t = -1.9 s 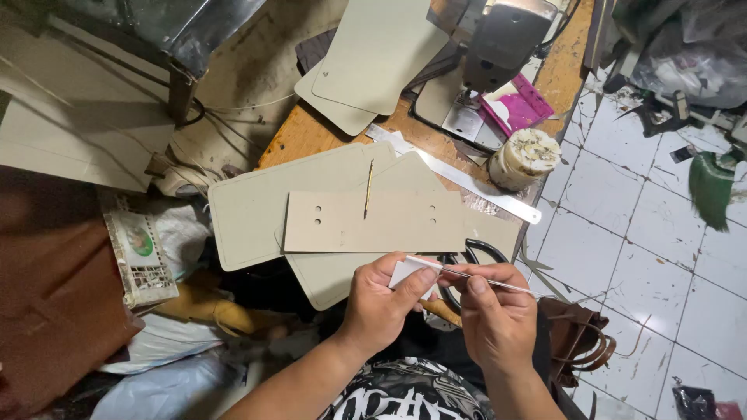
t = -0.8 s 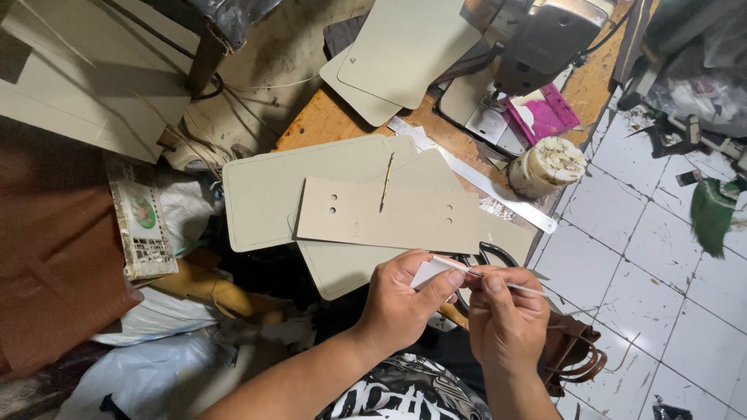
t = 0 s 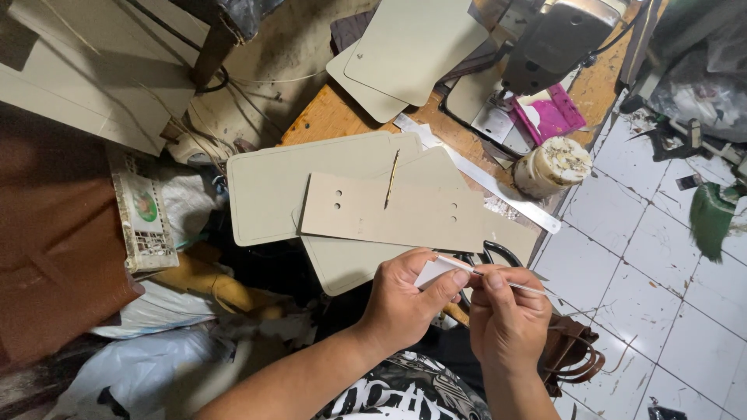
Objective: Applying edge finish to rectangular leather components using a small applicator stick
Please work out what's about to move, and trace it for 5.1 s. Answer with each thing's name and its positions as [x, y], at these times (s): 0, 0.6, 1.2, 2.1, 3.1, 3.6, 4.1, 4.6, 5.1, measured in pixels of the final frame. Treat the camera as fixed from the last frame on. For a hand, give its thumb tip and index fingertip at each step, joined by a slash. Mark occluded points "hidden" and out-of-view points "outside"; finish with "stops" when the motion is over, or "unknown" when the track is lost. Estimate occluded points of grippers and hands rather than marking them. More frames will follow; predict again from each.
thin applicator stick with folded card guide: [472, 270] [471, 268] [473, 269] [474, 270] [494, 295] [511, 296] [525, 296] [556, 297] [533, 296]
thin yellow and black stick: [392, 178] [392, 178] [392, 178] [392, 178] [393, 162] [397, 140] outside outside outside
left hand: [461, 274]/[462, 280] [463, 274]/[459, 284] [462, 273]/[469, 266] [460, 276]/[460, 264] [392, 182]/[382, 187] [385, 152]/[372, 159] outside outside [346, 249]/[351, 170]
right hand: [493, 278]/[493, 277] [493, 275]/[495, 275] [495, 275]/[491, 275] [492, 274]/[483, 268] [495, 294]/[489, 290] [516, 291]/[510, 293] [512, 297]/[518, 289] [526, 303]/[528, 293] [507, 303]/[508, 292]

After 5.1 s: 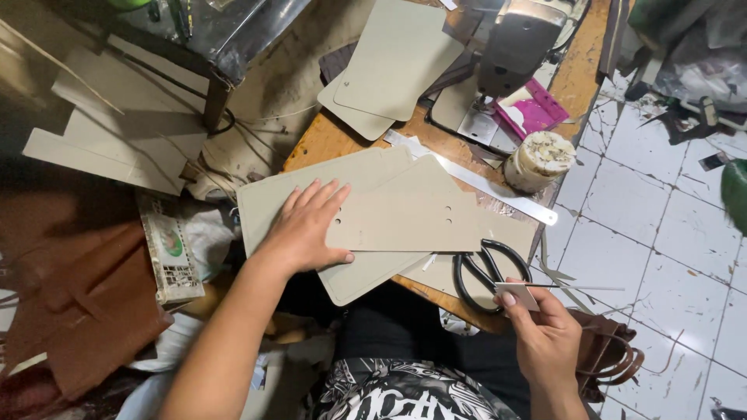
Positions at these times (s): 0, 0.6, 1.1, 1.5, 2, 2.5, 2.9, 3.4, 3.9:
thin applicator stick with folded card guide: [531, 288] [538, 286] [539, 282] [548, 290] [545, 294] [550, 296] [536, 290] [521, 269] [518, 274]
beige strip with four punched holes: [394, 222] [379, 213] [280, 31] outside outside [232, 21] stops
rounded beige leather panel with marked border: [368, 266] [368, 266] [368, 266] [368, 266] [368, 266] [368, 266] [368, 266] [384, 229] [390, 247]
left hand: [350, 261]/[347, 188] [340, 260]/[334, 183] [252, 122]/[201, 60] [270, 38]/[208, 8] [271, 42]/outside [262, 45]/outside [298, 251]/[273, 221] [329, 276]/[320, 265] [351, 286]/[351, 258]
right hand: [507, 297]/[507, 286] [515, 293]/[514, 284] [513, 290]/[515, 283] [527, 297]/[525, 288] [524, 300]/[524, 288] [528, 304]/[524, 294] [513, 297]/[512, 285] [504, 279]/[506, 270] [506, 280]/[504, 281]

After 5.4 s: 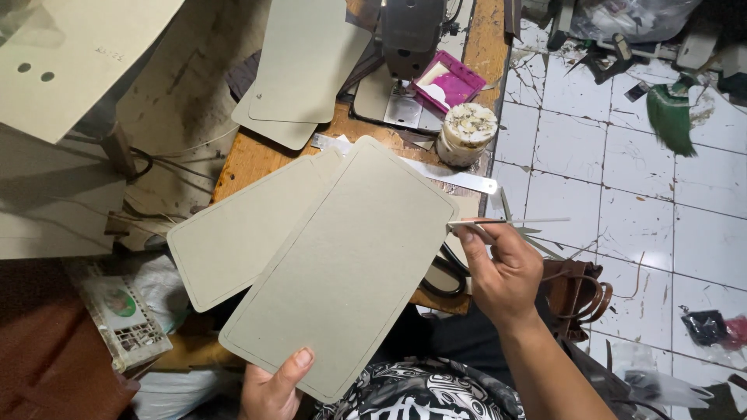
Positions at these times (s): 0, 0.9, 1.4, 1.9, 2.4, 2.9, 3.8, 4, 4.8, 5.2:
thin applicator stick with folded card guide: [488, 222] [462, 272] [455, 277] [468, 269] [495, 262] [496, 265] [545, 280] [555, 274] [545, 297] [567, 340]
rounded beige leather panel with marked border: [342, 266] [347, 254] [348, 249] [299, 241] [252, 224] [233, 244] stops
rounded beige leather panel with corner mark: [298, 58] [298, 58] [298, 58] [298, 58] [298, 58] [298, 58] [295, 61] [300, 57] [278, 116] [277, 208]
left hand: [306, 353]/[280, 306] [315, 344]/[296, 300] [316, 340]/[300, 298] [265, 314]/[253, 283] [192, 259]/[179, 243] [255, 283]/[228, 261] [309, 110]/[245, 93] [309, 114]/[248, 88] [229, 150]/[225, 132] [247, 254]/[230, 222]
right hand: [462, 232]/[465, 224] [437, 282]/[436, 278] [427, 281]/[429, 276] [444, 286]/[445, 273] [481, 269]/[484, 264] [466, 267]/[472, 259] [517, 274]/[524, 271] [526, 269]/[534, 272] [512, 297]/[521, 288] [531, 333]/[543, 329]

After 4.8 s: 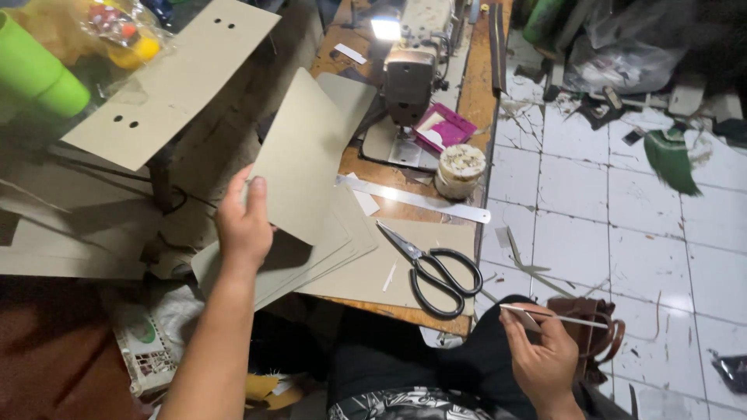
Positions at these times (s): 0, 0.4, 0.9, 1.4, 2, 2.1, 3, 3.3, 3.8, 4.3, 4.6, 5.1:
thin applicator stick with folded card guide: [537, 314] [559, 354] [570, 381] [535, 356] [542, 370] [545, 368] [441, 302] [441, 281] [486, 281] [494, 296] [469, 285] [443, 286]
rounded beige leather panel with corner mark: [298, 154] [292, 229] [278, 261] [309, 282] [325, 287] [325, 288] [344, 291] [343, 295] [381, 307] [353, 283] [350, 281] [347, 284]
left hand: [257, 181]/[254, 168] [265, 272]/[252, 245] [248, 315]/[236, 285] [292, 356]/[275, 323] [321, 353]/[311, 335] [309, 346]/[307, 330] [314, 364]/[313, 339] [303, 365]/[301, 335] [350, 388]/[348, 364] [333, 363]/[328, 338] [328, 364]/[317, 331] [323, 367]/[315, 334]
right hand: [506, 314]/[514, 306] [525, 348]/[536, 343] [539, 374]/[547, 371] [505, 356]/[514, 351] [515, 364]/[526, 360] [519, 363]/[528, 362] [423, 313]/[423, 307] [422, 289]/[417, 282] [464, 291]/[469, 288] [470, 296]/[470, 292] [447, 294]/[450, 285] [422, 288]/[421, 284]

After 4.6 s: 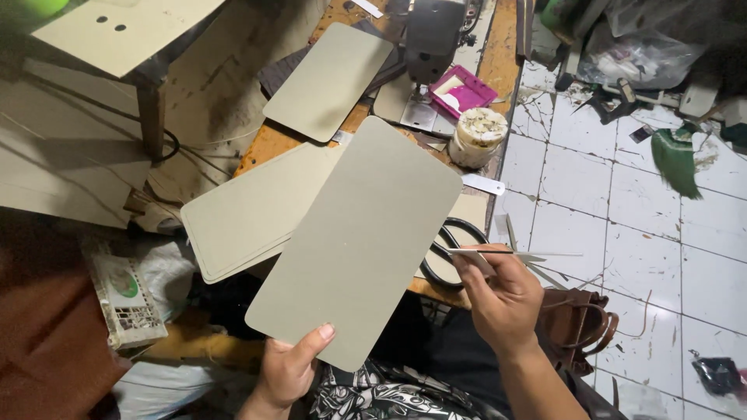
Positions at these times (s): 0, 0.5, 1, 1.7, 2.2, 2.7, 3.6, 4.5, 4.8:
thin applicator stick with folded card guide: [487, 253] [461, 251] [455, 253] [443, 284] [440, 301] [420, 338] [426, 338] [439, 332] [443, 329]
rounded beige leather panel with corner mark: [356, 241] [354, 244] [352, 244] [358, 232] [362, 225] [359, 208] [346, 195] [339, 194] [335, 197]
left hand: [326, 328]/[316, 293] [320, 331]/[314, 296] [319, 331]/[312, 294] [328, 325]/[320, 288] [337, 318]/[324, 279] [342, 306]/[324, 266] [351, 293]/[328, 259] [359, 292]/[332, 262] [360, 295]/[335, 261]
right hand: [462, 262]/[466, 252] [436, 252]/[436, 247] [433, 253]/[433, 246] [419, 284]/[418, 274] [414, 295]/[414, 288] [400, 326]/[395, 319] [400, 327]/[399, 321] [410, 323]/[414, 317] [409, 322]/[417, 314]

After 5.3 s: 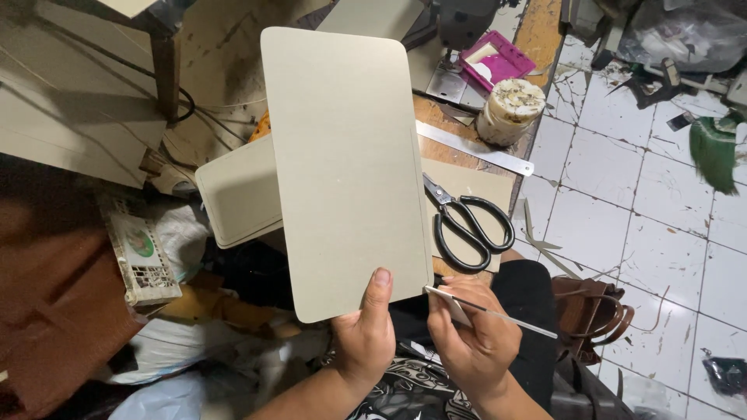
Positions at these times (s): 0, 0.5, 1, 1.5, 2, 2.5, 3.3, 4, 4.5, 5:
thin applicator stick with folded card guide: [469, 306] [469, 283] [495, 263] [504, 267] [502, 268] [494, 277] [458, 312] [448, 327] [456, 322] [462, 320]
rounded beige leather panel with corner mark: [347, 173] [348, 178] [325, 222] [308, 225] [309, 226] [310, 226] [305, 215] [299, 212] [293, 212] [282, 230]
left hand: [382, 277]/[356, 244] [382, 281]/[360, 243] [358, 315]/[359, 279] [358, 298]/[356, 275] [360, 304]/[357, 277] [364, 302]/[363, 297] [368, 286]/[365, 268] [370, 277]/[367, 259] [376, 272]/[374, 263] [378, 272]/[378, 278]
right hand: [431, 295]/[439, 290] [442, 294]/[452, 290] [471, 278]/[482, 274] [469, 266]/[478, 257] [468, 263]/[474, 261] [462, 271]/[467, 267] [436, 303]/[434, 297] [423, 314]/[422, 310] [427, 310]/[430, 304] [430, 305]/[435, 302]

